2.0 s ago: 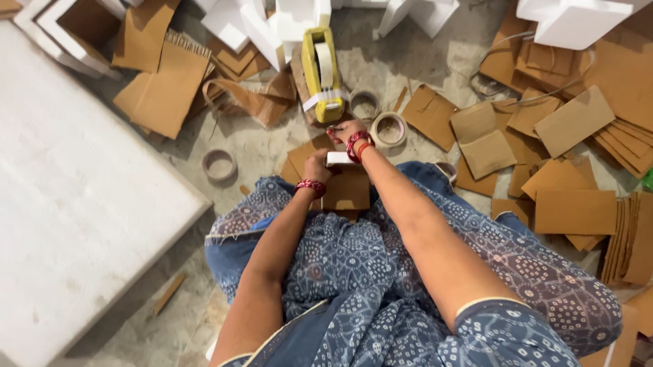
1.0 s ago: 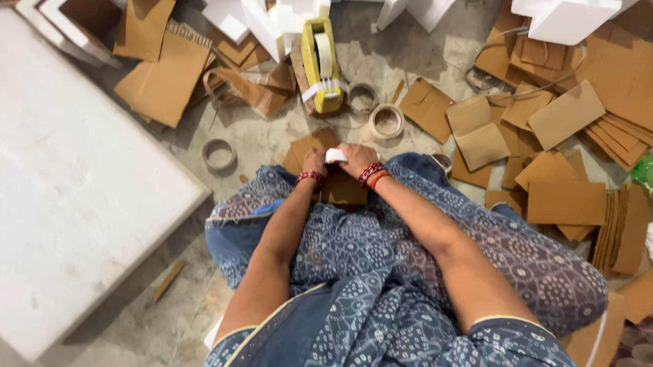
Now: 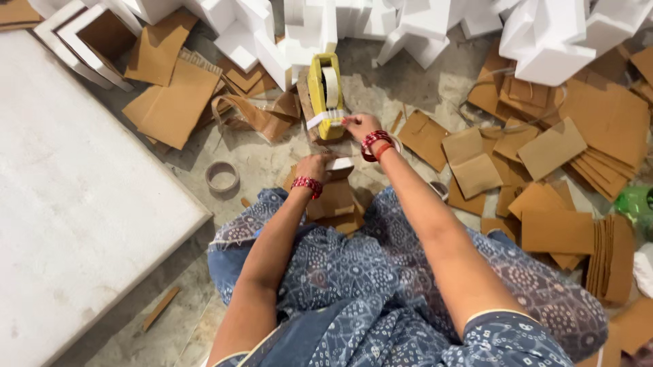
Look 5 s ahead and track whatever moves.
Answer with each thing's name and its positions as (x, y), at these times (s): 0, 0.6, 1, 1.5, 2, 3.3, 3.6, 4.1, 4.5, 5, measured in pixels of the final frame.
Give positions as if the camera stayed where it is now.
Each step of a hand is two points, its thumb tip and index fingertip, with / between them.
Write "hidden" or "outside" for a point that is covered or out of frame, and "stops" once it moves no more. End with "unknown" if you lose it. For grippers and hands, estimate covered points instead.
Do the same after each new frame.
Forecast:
white foam corner piece with cardboard lining: (336, 181) (336, 184) (338, 181) (331, 190) (339, 187) (343, 184) (343, 187) (347, 180) stops
left hand: (328, 174)/(336, 159) (328, 172)/(336, 159) (326, 172)/(333, 159) (323, 183)/(327, 171) (334, 180)/(333, 168) (331, 171)/(333, 157) (336, 176)/(337, 159) (340, 168)/(338, 155) (337, 175)/(341, 160) (334, 178)/(334, 163)
right hand: (344, 124)/(346, 122) (352, 188)/(351, 188) (345, 178)/(352, 170) (337, 141)/(334, 142) (336, 161)/(337, 161) (350, 133)/(349, 127) (330, 111)/(337, 117) (346, 178)/(344, 179) (340, 190)/(340, 191) (338, 186)/(334, 180)

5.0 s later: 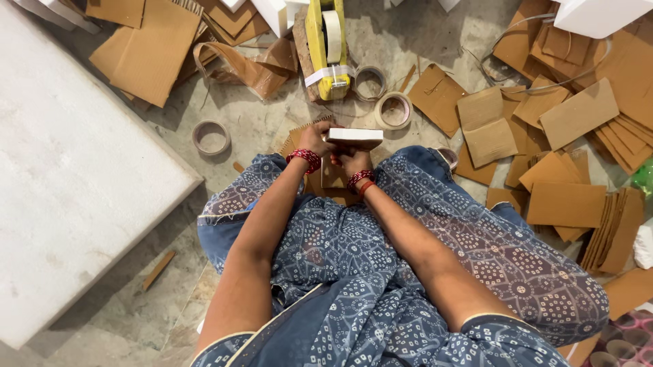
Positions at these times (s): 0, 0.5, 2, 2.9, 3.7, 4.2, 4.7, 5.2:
white foam corner piece with cardboard lining: (350, 151) (348, 154) (346, 151) (348, 143) (350, 140) (357, 137) (354, 141) (351, 153)
right hand: (340, 154)/(336, 148) (340, 99)/(337, 100) (343, 137)/(346, 118) (360, 91)/(360, 78) (356, 149)/(354, 149) (347, 150)/(348, 146) (340, 154)/(337, 159) (339, 95)/(338, 98)

